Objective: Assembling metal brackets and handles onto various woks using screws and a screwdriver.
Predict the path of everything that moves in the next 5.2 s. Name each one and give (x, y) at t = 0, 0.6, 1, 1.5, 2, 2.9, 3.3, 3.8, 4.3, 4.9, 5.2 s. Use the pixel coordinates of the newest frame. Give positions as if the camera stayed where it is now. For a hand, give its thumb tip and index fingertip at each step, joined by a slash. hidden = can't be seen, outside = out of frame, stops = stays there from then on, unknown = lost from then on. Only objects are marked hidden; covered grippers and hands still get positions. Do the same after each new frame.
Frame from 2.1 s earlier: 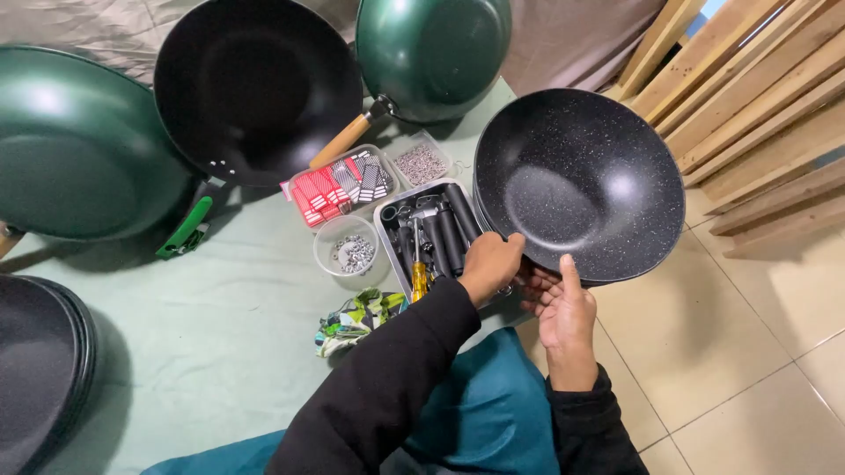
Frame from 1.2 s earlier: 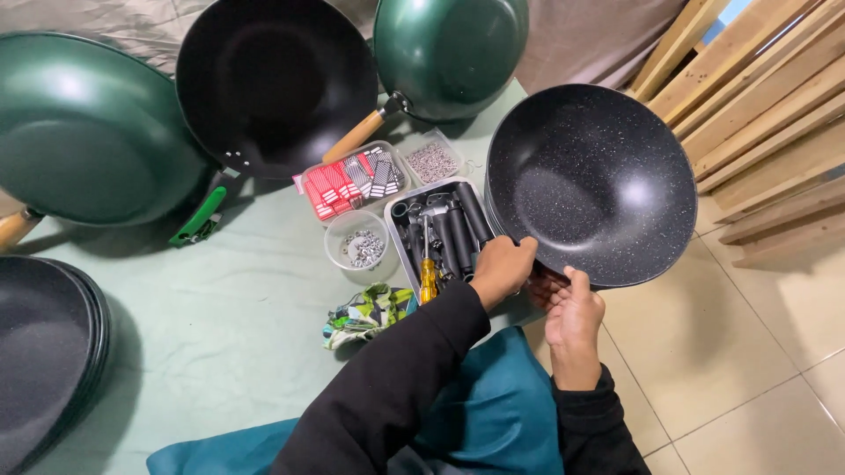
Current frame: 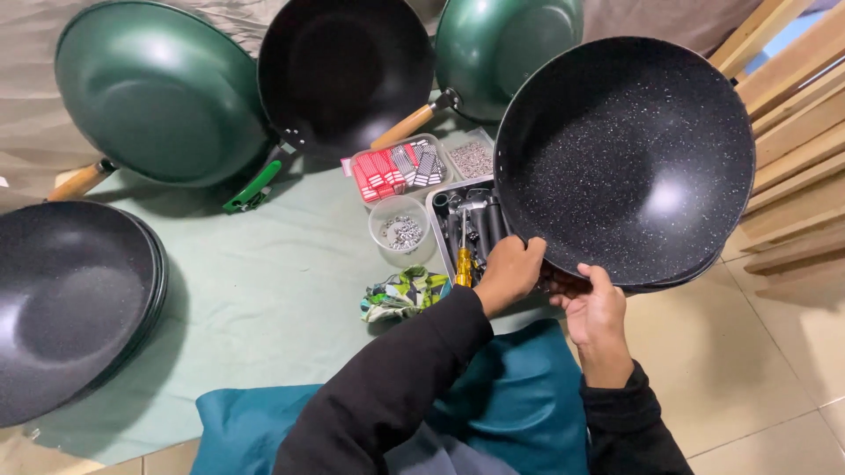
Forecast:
black speckled wok without handle: (623, 162) (437, 164) (329, 219) (292, 266) (284, 270) (280, 273) (272, 271) stops
left hand: (536, 244)/(537, 268) (411, 280)/(429, 312) (337, 323)/(361, 333) (305, 349)/(333, 356) (264, 360)/(299, 368) (317, 323)/(325, 348) (356, 280)/(361, 293) (456, 252)/(463, 249) (459, 261)/(466, 249) stops
right hand: (580, 263)/(575, 275) (463, 268)/(472, 277) (380, 298)/(384, 305) (343, 326)/(350, 332) (315, 348)/(327, 376) (347, 342)/(354, 335) (387, 255)/(379, 250) (479, 228)/(478, 226) (473, 248)/(471, 231) (479, 215)/(478, 214) (496, 195)/(491, 193)

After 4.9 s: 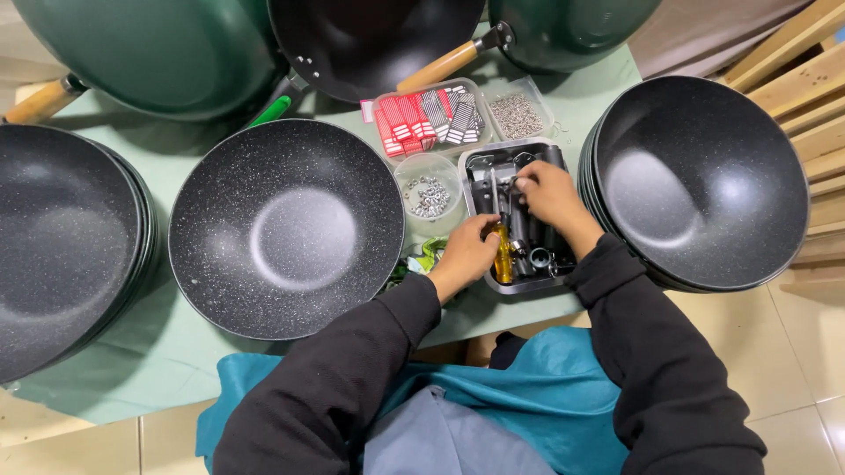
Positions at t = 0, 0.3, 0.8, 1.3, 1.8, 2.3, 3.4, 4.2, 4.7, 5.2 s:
shiny metal handle bracket: hidden (516, 173) (490, 181) (495, 184) (495, 196) (496, 198) (492, 166) (352, 190) (342, 198) (361, 212)
left hand: (495, 232)/(499, 216) (495, 231)/(498, 216) (491, 190)/(503, 197) (494, 198)/(498, 193) (486, 214)/(497, 208) (488, 218)/(499, 214) (480, 178)/(483, 181) (331, 213)/(320, 180) (332, 211)/(321, 181) (358, 222)/(354, 194)
right hand: (520, 180)/(519, 178) (548, 159)/(540, 156) (513, 199)/(507, 186) (505, 217)/(500, 204) (526, 227)/(530, 223) (554, 228)/(551, 229) (506, 166)/(506, 162) (379, 185)/(374, 183) (365, 206)/(362, 193) (366, 218)/(361, 196)

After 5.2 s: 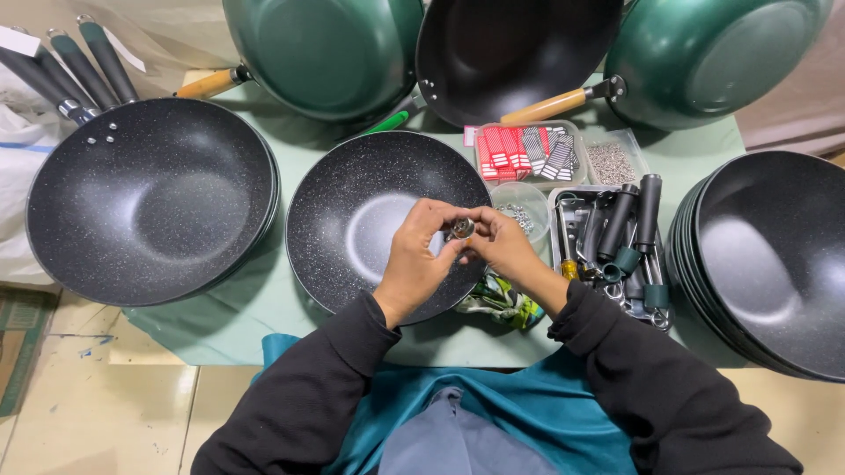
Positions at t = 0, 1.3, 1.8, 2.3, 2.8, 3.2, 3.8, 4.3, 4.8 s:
left hand: (466, 236)/(469, 211) (444, 214)/(452, 210) (447, 207)/(463, 235) (447, 205)/(461, 244) (448, 205)/(459, 232) (449, 212)/(437, 199) (459, 223)/(444, 200) (466, 230)/(459, 204) (452, 212)/(445, 195)
right hand: (458, 235)/(456, 214) (477, 217)/(475, 207) (484, 210)/(485, 216) (482, 210)/(484, 215) (481, 212)/(482, 207) (494, 208)/(477, 199) (482, 218)/(482, 193) (474, 222)/(476, 201) (493, 207)/(489, 191)

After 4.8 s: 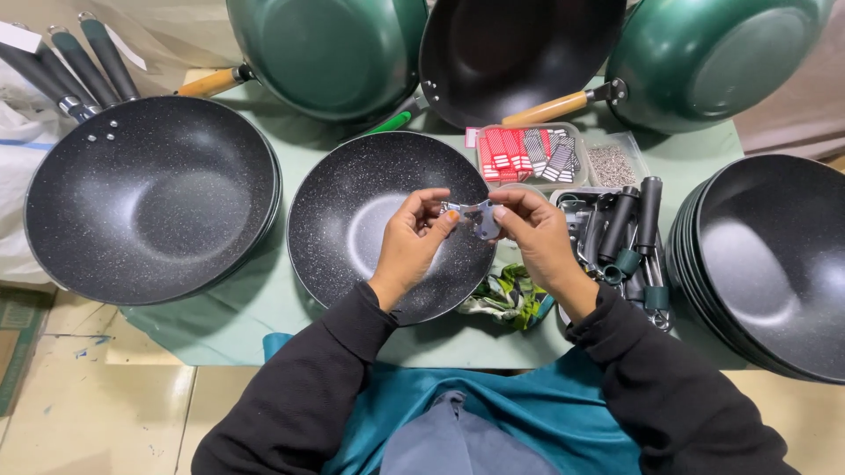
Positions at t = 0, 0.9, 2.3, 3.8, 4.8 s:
black speckled wok without handle: (391, 227) (391, 227) (402, 231) (410, 233) (408, 235)
shiny metal handle bracket: (471, 216) (466, 228) (281, 225) (307, 266) (299, 275)
left hand: (455, 213)/(448, 196) (469, 238)/(468, 237) (288, 228)/(285, 217) (309, 245)/(307, 259) (309, 267)/(308, 252)
right hand: (495, 208)/(491, 192) (477, 225)/(472, 227) (468, 263)/(468, 262) (446, 276)/(441, 269) (378, 337)/(356, 299)

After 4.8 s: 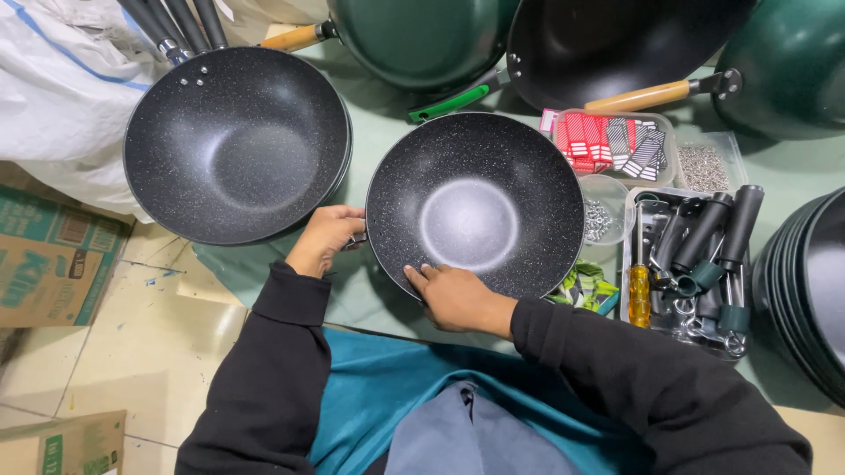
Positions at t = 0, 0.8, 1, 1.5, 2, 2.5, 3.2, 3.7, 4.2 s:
shiny metal handle bracket: (358, 236) (356, 232) (355, 232) (343, 226) (343, 228) (345, 229) (342, 226) (348, 234) (344, 220)
left hand: (369, 230)/(369, 215) (358, 234)/(352, 217) (359, 228)/(341, 220) (367, 217)/(357, 221) (365, 220)/(355, 223) (356, 227)/(356, 233) (364, 222)/(352, 220) (371, 223)/(362, 228) (364, 209)/(357, 214)
right hand: (430, 309)/(412, 268) (427, 309)/(414, 270) (424, 310)/(414, 271) (423, 309)/(414, 270) (425, 310)/(413, 272) (417, 309)/(411, 271) (422, 309)/(412, 273) (420, 310)/(413, 272) (420, 332)/(392, 281)

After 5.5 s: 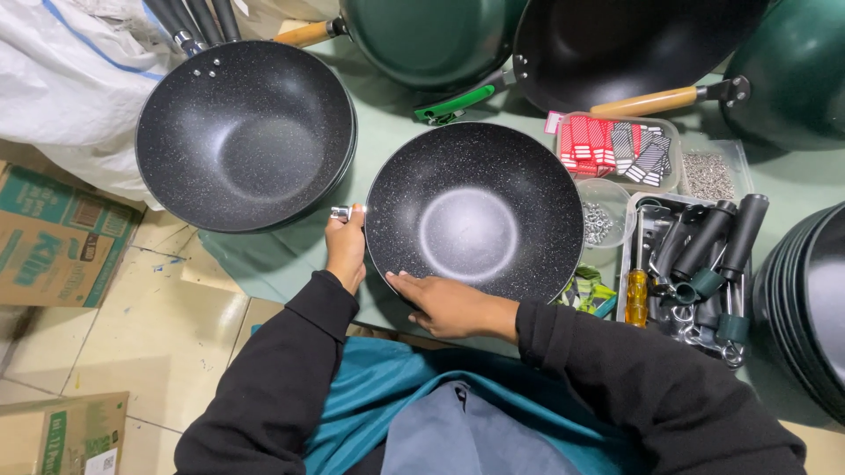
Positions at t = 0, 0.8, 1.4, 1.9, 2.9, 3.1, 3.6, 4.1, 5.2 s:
left hand: (357, 206)/(356, 214) (353, 199)/(354, 207) (356, 199)/(354, 206) (359, 202)/(357, 210) (361, 200)/(359, 207) (383, 208)/(364, 206) stops
right hand: (412, 317)/(390, 275) (412, 317)/(391, 276) (412, 316)/(391, 276) (413, 315)/(391, 275) (430, 258)/(417, 244) (517, 175)/(508, 170) (593, 196)/(586, 193) (594, 206)/(593, 206) (591, 200)/(588, 197)

